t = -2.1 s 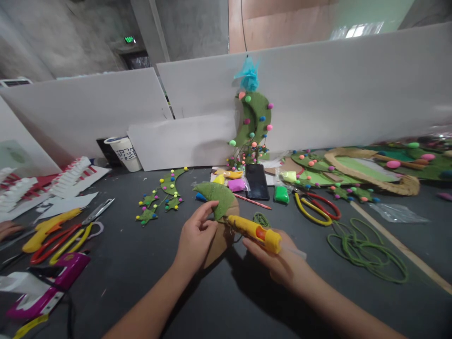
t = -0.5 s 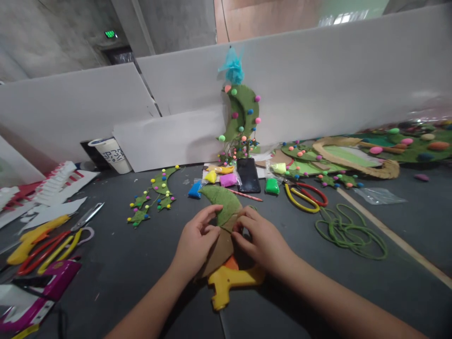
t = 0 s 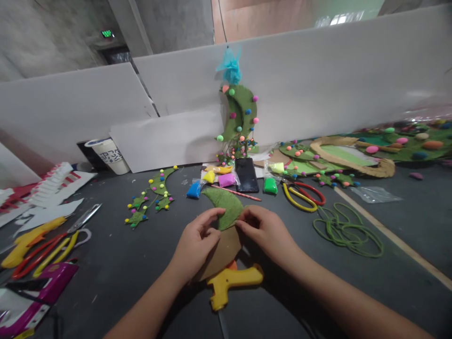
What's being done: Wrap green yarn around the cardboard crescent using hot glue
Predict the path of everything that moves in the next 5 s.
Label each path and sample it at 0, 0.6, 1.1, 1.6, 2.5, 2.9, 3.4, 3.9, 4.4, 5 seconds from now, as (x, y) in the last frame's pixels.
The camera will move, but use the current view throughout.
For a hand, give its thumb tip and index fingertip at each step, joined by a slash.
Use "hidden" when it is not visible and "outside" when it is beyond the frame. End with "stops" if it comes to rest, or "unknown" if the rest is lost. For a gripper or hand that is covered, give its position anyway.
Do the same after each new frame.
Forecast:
cardboard crescent partly wrapped in green yarn: (227, 229) (228, 231) (228, 231) (229, 231) (227, 231) (226, 231) (226, 231) (227, 230) (226, 233) (204, 212)
left hand: (220, 234)/(224, 213) (220, 234)/(226, 215) (220, 236)/(227, 217) (219, 236)/(225, 216) (216, 236)/(218, 223) (215, 234)/(216, 222) (215, 232)/(216, 221) (217, 233)/(218, 225) (219, 232)/(218, 225) (199, 214)/(196, 209)
right hand: (240, 223)/(241, 227) (242, 223)/(243, 228) (243, 224)/(246, 229) (240, 223)/(248, 227) (237, 230)/(249, 232) (237, 231)/(243, 232) (242, 225)/(246, 230) (239, 224)/(242, 230) (237, 226)/(239, 232) (250, 218)/(244, 206)

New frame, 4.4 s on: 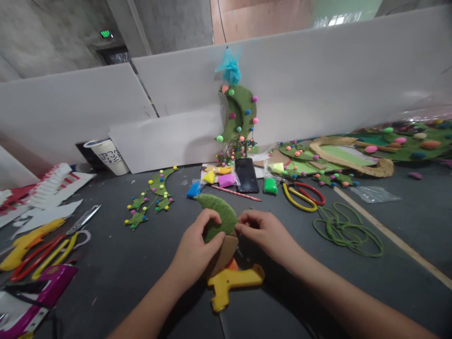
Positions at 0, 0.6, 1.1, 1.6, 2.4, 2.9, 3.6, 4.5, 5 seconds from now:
cardboard crescent partly wrapped in green yarn: (227, 234) (205, 213) (203, 211) (201, 211) (207, 215) (207, 214) (208, 215) (208, 216) (197, 210)
yellow hot glue gun with orange trigger: (229, 281) (229, 281) (220, 276) (241, 224) (241, 227) (240, 226) (240, 226) (243, 222) (234, 249)
small bundle of thin green yarn: hidden (252, 218) (237, 213) stops
left hand: (219, 233)/(219, 226) (199, 215)/(196, 210) (197, 212)/(194, 208) (194, 212)/(190, 207) (202, 218)/(199, 211) (201, 218)/(200, 212) (202, 218)/(199, 212) (201, 218)/(199, 212) (190, 211)/(188, 205)
right hand: (237, 227)/(239, 233) (250, 219)/(245, 206) (231, 282)/(227, 274) (239, 237)/(239, 240) (232, 237)/(232, 243) (231, 238)/(229, 239) (231, 237)/(232, 244) (235, 232)/(236, 240) (232, 261)/(239, 258)

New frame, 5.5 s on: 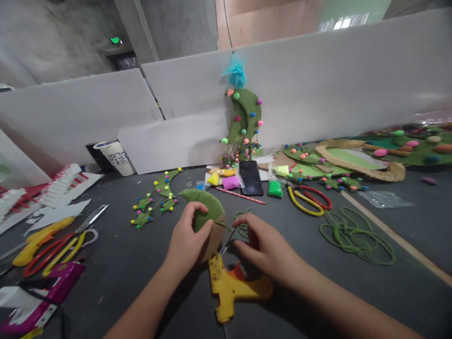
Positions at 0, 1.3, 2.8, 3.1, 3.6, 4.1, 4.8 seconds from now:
cardboard crescent partly wrapped in green yarn: (216, 219) (230, 233) (224, 224) (230, 226) (232, 230) (239, 222) (239, 222)
small bundle of thin green yarn: (243, 226) (252, 214) (263, 269) (260, 268) (255, 266) (247, 260) (246, 261)
left hand: (208, 221)/(205, 214) (219, 233)/(220, 225) (221, 233)/(217, 219) (226, 231)/(221, 210) (223, 234)/(221, 209) (225, 235)/(229, 217) (225, 241)/(229, 214)
right hand: (239, 244)/(233, 229) (245, 227)/(240, 231) (244, 235)/(240, 244) (239, 249)/(237, 255) (239, 247)/(245, 255) (243, 240)/(247, 245) (241, 238)/(245, 242)

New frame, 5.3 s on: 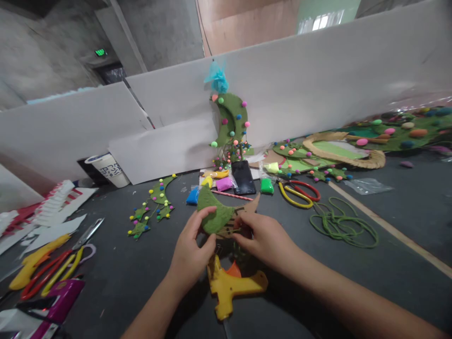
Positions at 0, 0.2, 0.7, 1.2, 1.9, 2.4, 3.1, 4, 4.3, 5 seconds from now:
cardboard crescent partly wrapped in green yarn: (229, 220) (211, 210) (217, 217) (227, 223) (231, 246) (236, 249) (213, 208) stops
yellow hot glue gun with orange trigger: (229, 285) (229, 285) (229, 285) (229, 285) (229, 285) (229, 285) (219, 284) (244, 228) (242, 232) (243, 232)
small bundle of thin green yarn: (241, 253) (249, 221) hidden hidden (279, 216) (270, 219) (257, 224) stops
left hand: (212, 233)/(214, 209) (197, 224)/(201, 203) (205, 230)/(206, 206) (215, 237)/(215, 213) (211, 250)/(222, 227) (217, 251)/(223, 223) (201, 220)/(195, 199) stops
right hand: (238, 235)/(239, 235) (255, 221)/(252, 223) (248, 215)/(240, 212) (245, 214)/(240, 210) (242, 243)/(247, 246) (247, 237)/(252, 248) (240, 292)/(236, 285) (233, 240)/(242, 246) (232, 243)/(242, 252) unknown

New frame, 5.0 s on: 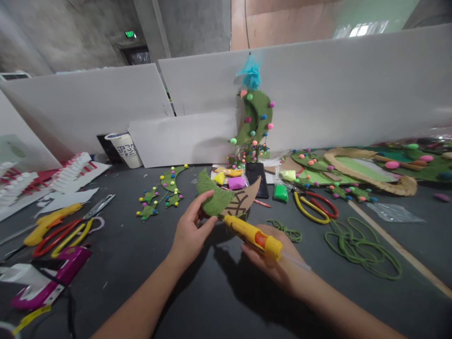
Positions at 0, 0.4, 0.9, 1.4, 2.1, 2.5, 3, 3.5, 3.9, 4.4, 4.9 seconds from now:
cardboard crescent partly wrapped in green yarn: (227, 202) (228, 201) (227, 201) (224, 203) (229, 209) (240, 225) (239, 227) (240, 229) stops
yellow hot glue gun with orange trigger: (255, 234) (255, 234) (258, 229) (263, 225) (233, 279) stops
small bundle of thin green yarn: (285, 230) (285, 230) (285, 230) (285, 230) (285, 230) (302, 235) hidden hidden hidden hidden hidden
left hand: (216, 216)/(212, 193) (216, 216)/(211, 193) (216, 216)/(211, 193) (214, 215)/(209, 193) (219, 220)/(214, 197) (229, 234)/(230, 208) (227, 233)/(228, 207) (228, 236)/(231, 210) (227, 238)/(233, 211) (228, 237)/(233, 209) (233, 232)/(230, 205)

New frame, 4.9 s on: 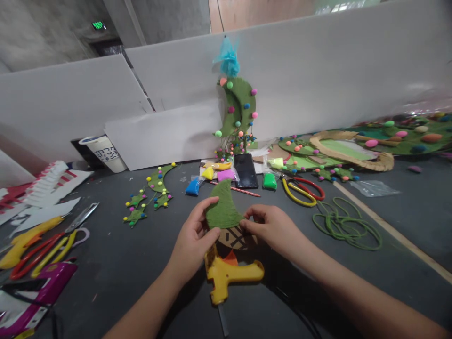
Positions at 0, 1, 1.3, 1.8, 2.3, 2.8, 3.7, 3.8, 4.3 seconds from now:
cardboard crescent partly wrapped in green yarn: (230, 227) (234, 216) (235, 214) (232, 218) (225, 236) (222, 231) (201, 206) stops
yellow hot glue gun with orange trigger: (226, 274) (226, 274) (226, 274) (226, 274) (226, 274) (226, 274) (216, 272) (217, 273) (237, 233)
left hand: (221, 227)/(217, 201) (211, 215)/(210, 210) (213, 214)/(210, 222) (213, 215)/(209, 209) (228, 237)/(225, 218) (224, 232)/(221, 221) (199, 209)/(194, 203) (199, 209)/(194, 203) (197, 207)/(191, 199)
right hand: (242, 223)/(245, 228) (244, 218)/(249, 223) (245, 215)/(251, 221) (243, 220)/(249, 225) (238, 235)/(243, 238) (238, 230)/(237, 227) (234, 281)/(230, 274) (239, 281)/(230, 275) (233, 246)/(239, 245)

